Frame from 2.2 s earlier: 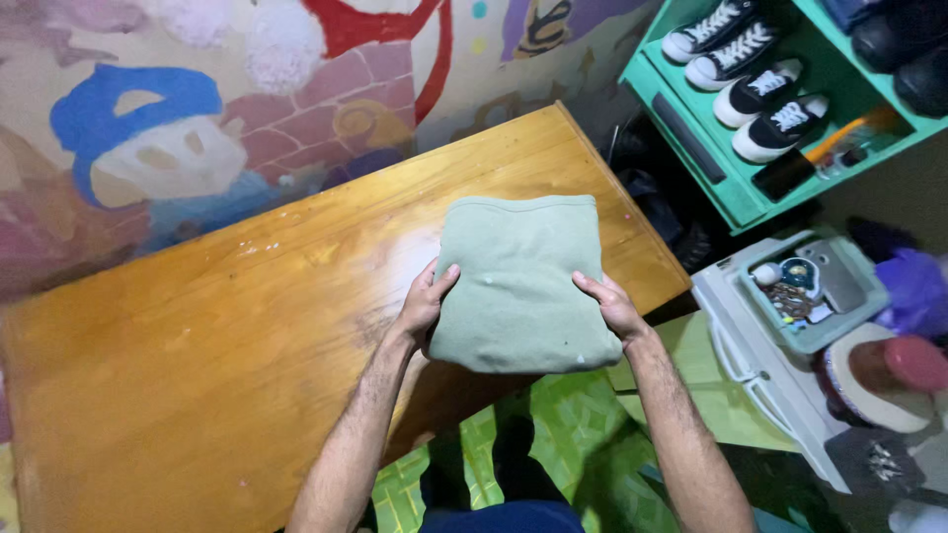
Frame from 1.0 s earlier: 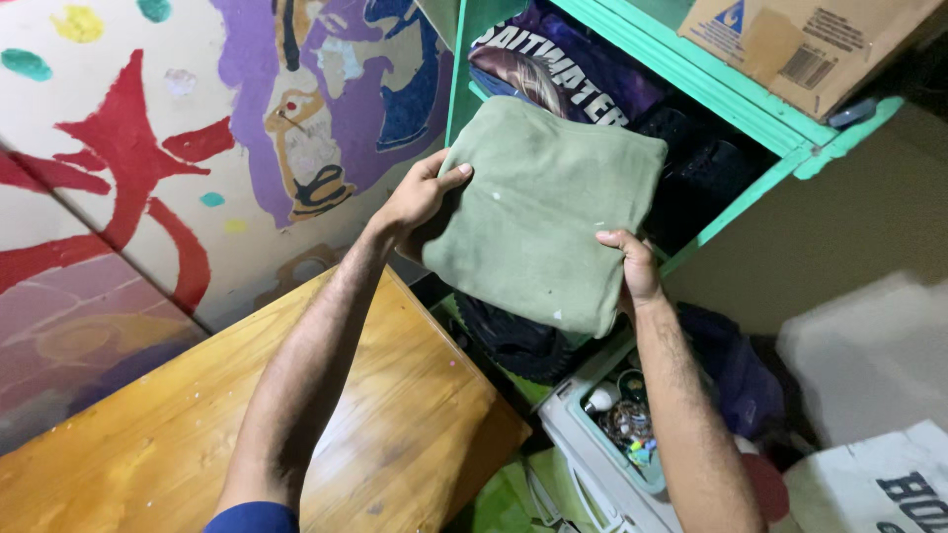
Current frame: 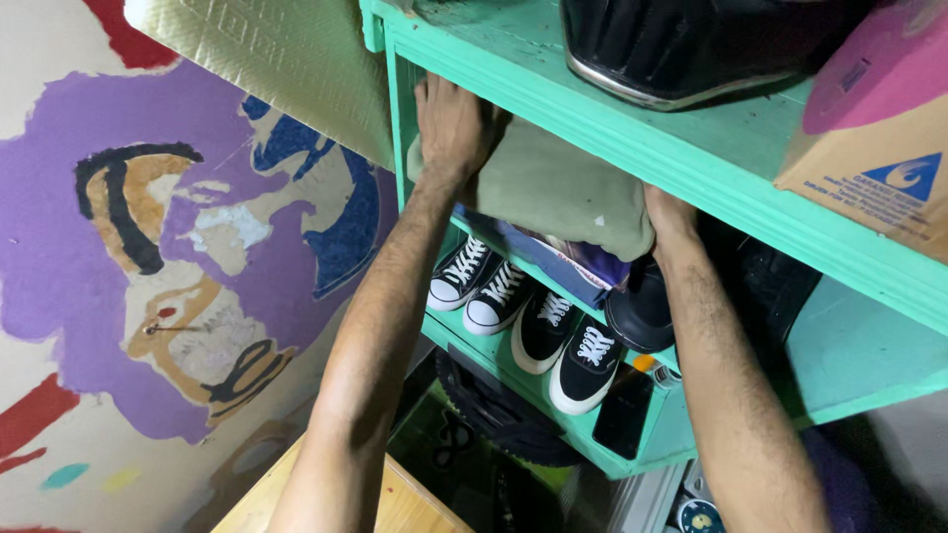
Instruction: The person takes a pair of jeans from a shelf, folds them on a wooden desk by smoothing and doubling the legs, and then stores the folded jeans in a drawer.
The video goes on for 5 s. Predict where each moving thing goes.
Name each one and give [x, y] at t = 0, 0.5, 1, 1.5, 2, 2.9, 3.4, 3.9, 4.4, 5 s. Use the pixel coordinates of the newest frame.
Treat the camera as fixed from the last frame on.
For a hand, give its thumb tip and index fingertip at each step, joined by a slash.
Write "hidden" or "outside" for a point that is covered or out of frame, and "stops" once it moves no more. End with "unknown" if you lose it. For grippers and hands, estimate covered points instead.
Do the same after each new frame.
folded light green garment: [551, 181] [520, 139] [510, 134] [520, 169] [517, 168] [516, 124] [516, 124] [516, 124] [516, 124] hidden
left hand: [503, 100]/[474, 66] [423, 149]/[450, 108] [417, 146]/[430, 113] [520, 169]/[527, 127] [511, 165]/[510, 126] [654, 360]/[661, 316] outside/[834, 530] outside outside outside
right hand: [641, 159]/[646, 151] [560, 205]/[585, 144] [534, 218]/[541, 155] [524, 197]/[556, 139] [528, 192]/[557, 150] [721, 359]/[738, 287] outside/[911, 502] outside outside outside

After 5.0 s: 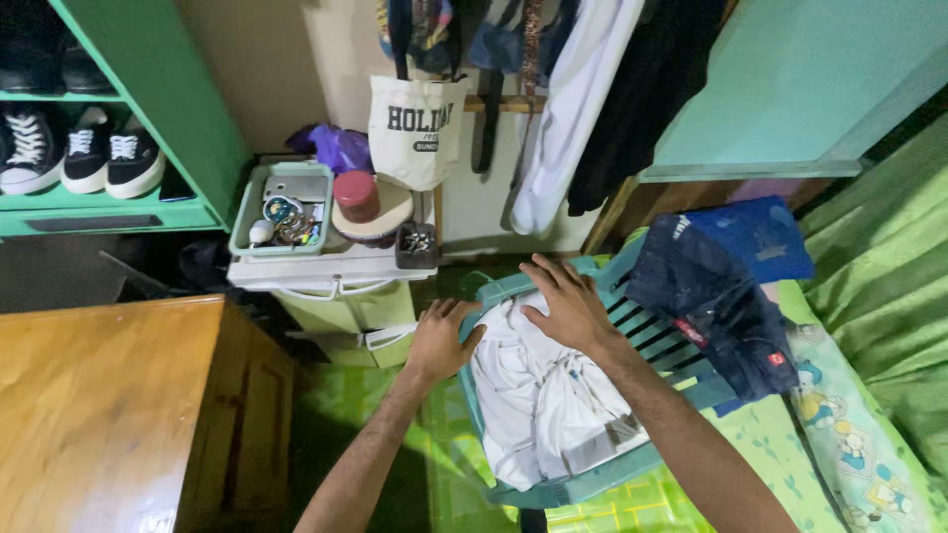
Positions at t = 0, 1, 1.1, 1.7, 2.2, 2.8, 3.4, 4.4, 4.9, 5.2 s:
dark blue jeans: [708, 308] [708, 308] [708, 308] [592, 314] [607, 331] [591, 330] [567, 326] [504, 292] [388, 313] [331, 362]
left hand: [482, 329]/[476, 306] [557, 409]/[555, 396] [563, 415]/[559, 402] [585, 431]/[574, 438] [579, 391]/[596, 426] [558, 315]/[565, 321] [563, 266]/[569, 253] [503, 221]/[505, 178] [368, 227]/[372, 224] [302, 270]/[312, 268]
right hand: [526, 313]/[528, 267] [594, 395]/[616, 353] [599, 389]/[627, 357] [617, 382]/[625, 380] [620, 366]/[632, 363] [606, 324]/[615, 332] [585, 294]/[623, 267] [541, 250]/[565, 214] [407, 252]/[413, 208] [347, 296]/[336, 245]

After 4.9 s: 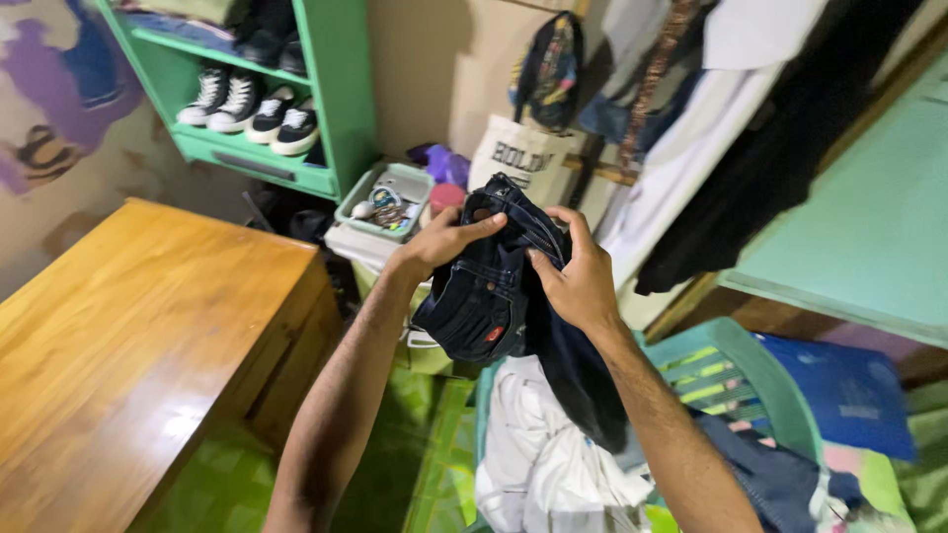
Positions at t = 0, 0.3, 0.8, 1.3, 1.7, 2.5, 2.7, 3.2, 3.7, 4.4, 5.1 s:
dark blue jeans: [504, 289] [446, 315] [323, 366] [292, 446] [302, 446] [265, 434] [283, 432] [274, 440] [240, 453] [175, 497] [239, 460]
left hand: [497, 222]/[498, 224] [425, 244]/[432, 248] [358, 337]/[358, 327] [303, 381]/[313, 367] [317, 382]/[283, 374] [294, 392]/[256, 370] [272, 394]/[256, 371] [234, 446]/[218, 399] [192, 431]/[161, 427] [114, 489]/[83, 494] [124, 383]/[124, 356]
right hand: [530, 248]/[551, 205] [459, 276]/[466, 225] [355, 317]/[367, 296] [310, 334]/[316, 348] [288, 347]/[300, 354] [252, 387]/[265, 362] [259, 391]/[254, 375] [264, 400]/[243, 392] [239, 382]/[221, 376] [261, 399]/[222, 405] [179, 394]/[168, 395]

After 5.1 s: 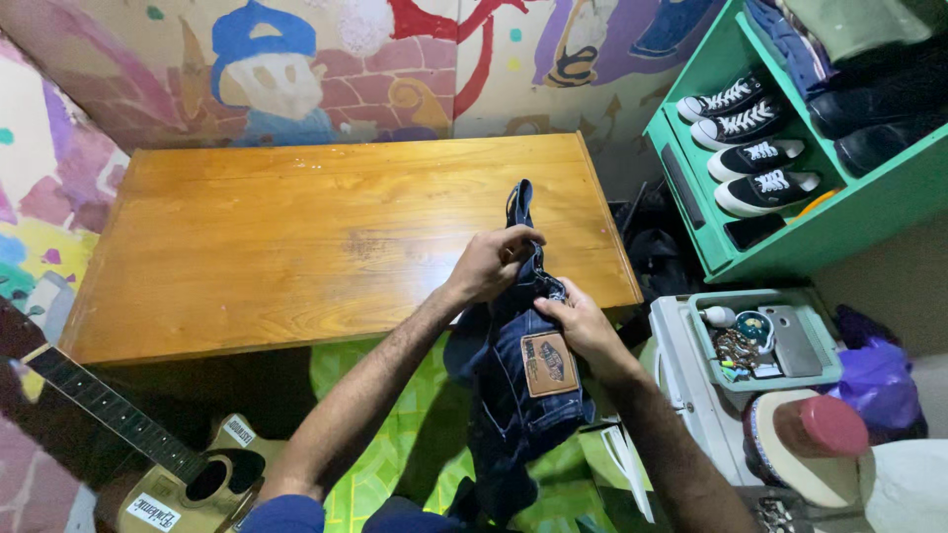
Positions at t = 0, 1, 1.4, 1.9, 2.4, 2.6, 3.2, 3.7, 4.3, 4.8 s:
dark blue jeans: [515, 370] [220, 287] [48, 222] [305, 249] [419, 260] [428, 260] [454, 245] [449, 245] [457, 244] [412, 220]
left hand: [523, 257]/[541, 239] [186, 305]/[161, 273] [39, 236]/outside [344, 237]/[319, 189] [417, 248]/[412, 230] [383, 251]/[373, 236] [372, 277]/[358, 289] [351, 270]/[353, 281] [352, 255]/[365, 281] [322, 188]/[321, 187]
right hand: [538, 297]/[531, 287] [211, 209]/[235, 203] [17, 103]/[10, 99] [365, 162]/[362, 160] [505, 217]/[510, 210] [510, 219]/[513, 198] [408, 244]/[401, 224] [409, 238]/[401, 217] [421, 221]/[420, 198] [412, 204]/[417, 182]

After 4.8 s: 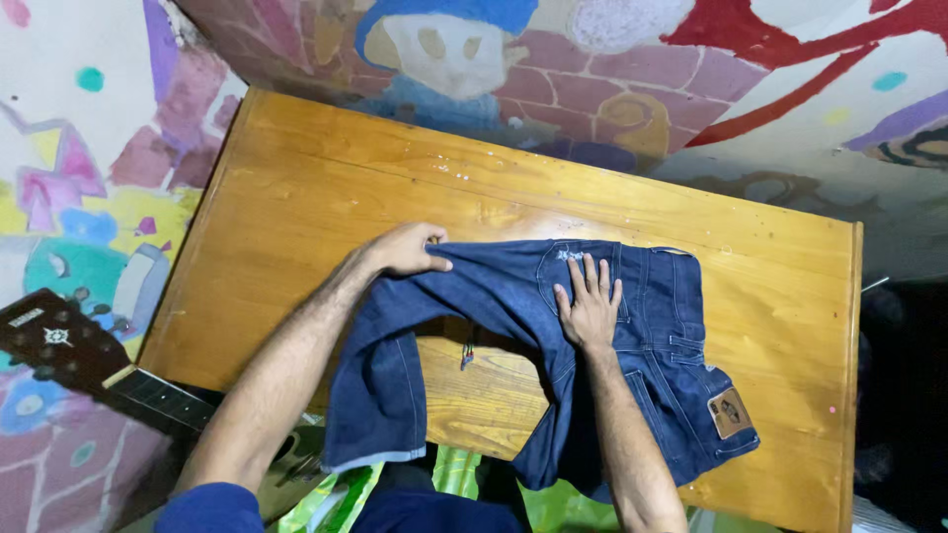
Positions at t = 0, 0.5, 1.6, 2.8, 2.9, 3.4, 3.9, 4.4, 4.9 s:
dark blue jeans: [560, 333] [547, 302] [482, 234] [491, 252] [496, 255] [525, 257] [521, 258] [534, 277] [532, 280]
left hand: [453, 266]/[448, 251] [427, 256]/[422, 216] [246, 173]/[246, 173] [350, 215]/[343, 193] [392, 221]/[389, 199] [444, 223]/[430, 174] [457, 231]/[442, 183] [558, 409]/[565, 387] [575, 516]/[576, 500]
right hand: [556, 288]/[572, 258] [556, 271]/[576, 243] [483, 172]/[492, 181] [514, 177]/[519, 178] [541, 189]/[548, 182] [612, 207]/[620, 209] [602, 250]/[611, 223] [695, 397]/[721, 394] [653, 456]/[652, 476]

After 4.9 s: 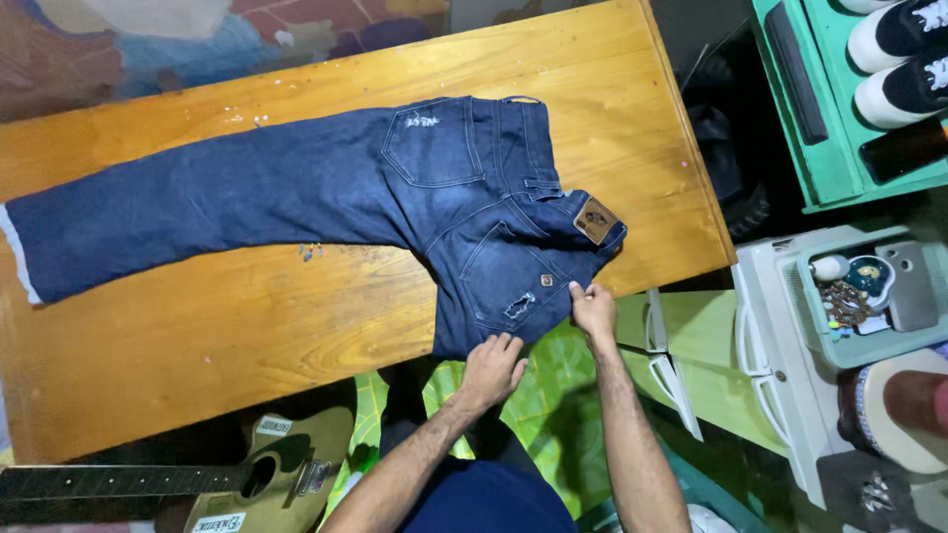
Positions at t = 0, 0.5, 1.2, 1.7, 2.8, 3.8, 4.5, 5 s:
dark blue jeans: [385, 192] [378, 211] [402, 205] [414, 227] [345, 278] [290, 203] [245, 183] [183, 158]
left hand: [524, 366]/[517, 353] [520, 351]/[539, 349] [507, 354]/[535, 338] [445, 380]/[441, 372] [229, 389]/[190, 420] [221, 270]/[198, 251] [11, 268]/[24, 246] outside
right hand: [570, 287]/[579, 304] [586, 284]/[569, 286] [569, 304]/[554, 300] [569, 302]/[553, 299] [502, 251]/[534, 285] [372, 196]/[371, 170] [169, 193]/[173, 180] [112, 165]/[106, 138]

